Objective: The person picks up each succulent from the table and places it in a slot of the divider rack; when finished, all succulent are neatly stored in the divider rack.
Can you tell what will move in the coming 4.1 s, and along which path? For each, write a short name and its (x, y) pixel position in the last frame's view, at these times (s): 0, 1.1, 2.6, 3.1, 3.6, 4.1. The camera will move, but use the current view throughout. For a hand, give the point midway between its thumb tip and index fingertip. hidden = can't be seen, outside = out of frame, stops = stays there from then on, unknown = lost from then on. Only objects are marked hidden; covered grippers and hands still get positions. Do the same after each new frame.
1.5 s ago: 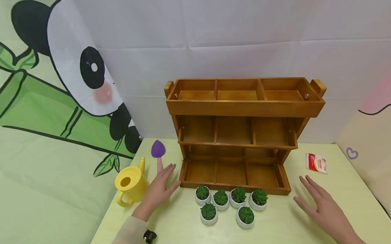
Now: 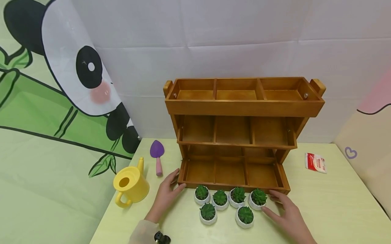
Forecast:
succulent in white pot: (258, 199) (257, 199) (258, 199) (261, 198) (263, 191) (266, 177)
right hand: (258, 197) (250, 197) (252, 197) (254, 196) (258, 190) (261, 176)

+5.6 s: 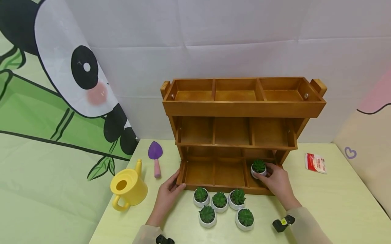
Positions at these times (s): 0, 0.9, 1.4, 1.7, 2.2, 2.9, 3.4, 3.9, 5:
right hand: (253, 169) (252, 171) (252, 172) (254, 170) (258, 172) (256, 189) (254, 202) (248, 213) (236, 216)

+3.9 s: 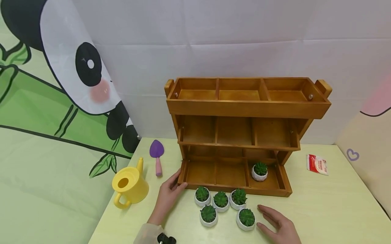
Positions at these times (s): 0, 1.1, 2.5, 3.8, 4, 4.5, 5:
succulent in white pot: (246, 219) (246, 218) (246, 219) (248, 194) (245, 184) (239, 172) (231, 170)
right hand: (249, 213) (237, 215) (237, 216) (240, 192) (239, 183) (234, 171) (226, 169)

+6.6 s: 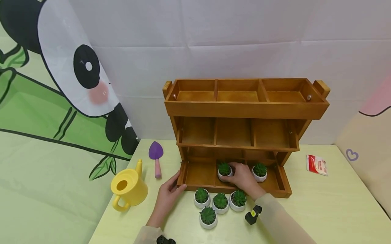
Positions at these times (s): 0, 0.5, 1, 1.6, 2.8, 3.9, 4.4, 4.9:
right hand: (218, 171) (219, 172) (220, 171) (225, 172) (241, 193) (234, 200) stops

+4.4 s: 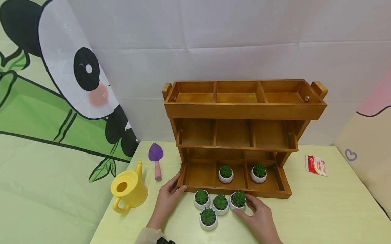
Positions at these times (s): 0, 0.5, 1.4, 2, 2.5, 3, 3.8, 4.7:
succulent in white pot: (238, 201) (238, 201) (239, 201) (239, 199) (238, 195) (233, 187) (215, 174) (202, 168)
right hand: (232, 200) (232, 200) (233, 200) (233, 198) (232, 195) (228, 186) (210, 174) (196, 168)

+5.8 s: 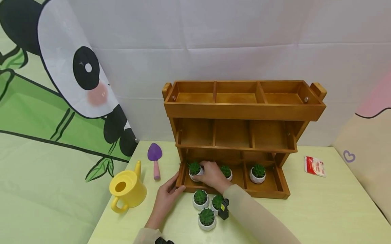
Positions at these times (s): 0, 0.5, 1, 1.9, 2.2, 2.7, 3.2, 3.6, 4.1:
right hand: (190, 171) (188, 171) (191, 174) (192, 171) (196, 173) (206, 179) (217, 190) (217, 197) (215, 202)

